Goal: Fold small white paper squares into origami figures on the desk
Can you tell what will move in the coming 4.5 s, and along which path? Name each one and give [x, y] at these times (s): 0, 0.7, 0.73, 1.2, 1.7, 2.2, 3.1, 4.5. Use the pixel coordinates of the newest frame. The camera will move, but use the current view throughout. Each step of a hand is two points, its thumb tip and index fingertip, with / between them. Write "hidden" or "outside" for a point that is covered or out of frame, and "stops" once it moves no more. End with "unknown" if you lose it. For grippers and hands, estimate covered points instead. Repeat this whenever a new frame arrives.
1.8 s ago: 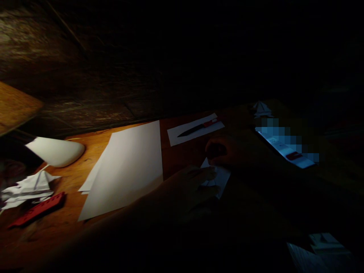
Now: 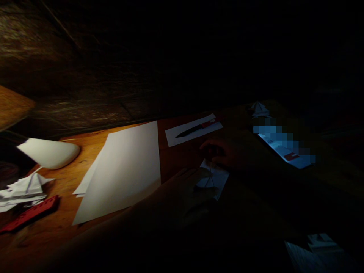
small folded white origami paper: [213, 179] [213, 179] [213, 179] [212, 179] [212, 178] [213, 179] [213, 181] [206, 180]
left hand: [206, 209]/[217, 193] [207, 210]/[217, 194] [207, 210]/[217, 193] [206, 210]/[218, 192] [206, 208]/[217, 194] [206, 210]/[218, 192] [205, 209]/[211, 195] [197, 195]/[212, 183]
right hand: [214, 159]/[201, 149] [208, 164]/[200, 147] [208, 163]/[200, 147] [209, 162]/[201, 146] [211, 160]/[201, 144] [209, 167]/[201, 147] [208, 164]/[203, 163] [206, 164]/[208, 166]

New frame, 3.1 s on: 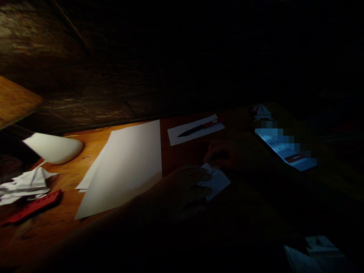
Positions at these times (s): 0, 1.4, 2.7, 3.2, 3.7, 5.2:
small folded white origami paper: [214, 180] [206, 179] stops
left hand: [205, 208]/[212, 194] [197, 194]/[212, 182] stops
right hand: [209, 164]/[204, 163] [208, 164]/[209, 166] [211, 169]/[206, 170] [206, 164]/[206, 167] stops

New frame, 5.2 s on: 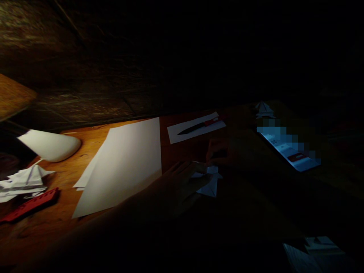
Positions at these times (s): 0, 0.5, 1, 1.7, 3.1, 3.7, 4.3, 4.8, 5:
right hand: [207, 163]/[207, 164] [204, 162]/[208, 163] [202, 163]/[208, 163] [203, 163]/[209, 163] [207, 162]/[208, 163] [207, 162]/[209, 152] [207, 162]/[207, 152] stops

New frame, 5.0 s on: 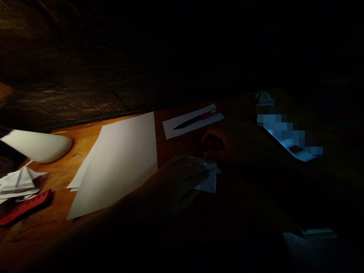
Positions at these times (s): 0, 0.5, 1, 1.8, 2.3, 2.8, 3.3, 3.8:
small folded white origami paper: [206, 174] [203, 174] [202, 175] [193, 157] [202, 168] [203, 169] [202, 168] [200, 168]
left hand: [196, 188]/[212, 175] [197, 188]/[213, 172] [199, 173]/[198, 151] [192, 163]/[188, 161] [178, 176]/[205, 178] [192, 187]/[204, 184] [194, 188]/[205, 186] [186, 185]/[202, 188]
right hand: [204, 155]/[204, 145] [206, 160]/[203, 151] [207, 163]/[209, 160] [198, 159]/[198, 158] [217, 174]/[208, 179] [210, 176]/[204, 177] [207, 178]/[202, 166] [210, 178]/[205, 165]

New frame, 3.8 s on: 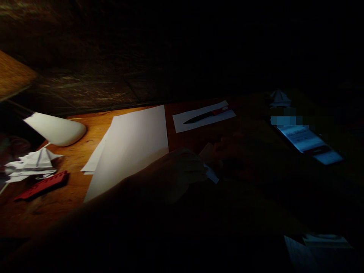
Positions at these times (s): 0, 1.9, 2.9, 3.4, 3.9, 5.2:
small folded white origami paper: [209, 162] [209, 162] [215, 163] [209, 158] [202, 185] [218, 171]
left hand: [195, 178]/[210, 182] [203, 179]/[214, 181] [202, 180]/[210, 178] [203, 160]/[203, 145] [205, 174]/[195, 175] [207, 207]/[224, 178]
right hand: [218, 173]/[214, 160] [214, 177]/[210, 171] [217, 153]/[213, 139] [214, 145]/[217, 136] [208, 167]/[200, 150] [216, 155]/[210, 147]

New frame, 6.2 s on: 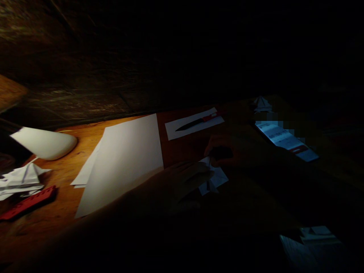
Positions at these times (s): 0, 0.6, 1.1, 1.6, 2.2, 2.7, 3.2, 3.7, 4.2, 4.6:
small folded white origami paper: [212, 176] [211, 176] [211, 176] [201, 159] stops
left hand: [199, 206]/[214, 175] [198, 204]/[211, 181] [200, 211]/[212, 182] [201, 199]/[207, 164] [193, 175]/[201, 166] [194, 177]/[205, 165] [195, 177]/[205, 165] stops
right hand: [213, 164]/[206, 159] [213, 164]/[210, 159] [213, 165]/[214, 160] [208, 157]/[204, 155] [208, 158]/[206, 156] [207, 156]/[206, 156] [212, 157]/[210, 159] [211, 162]/[211, 163] stops

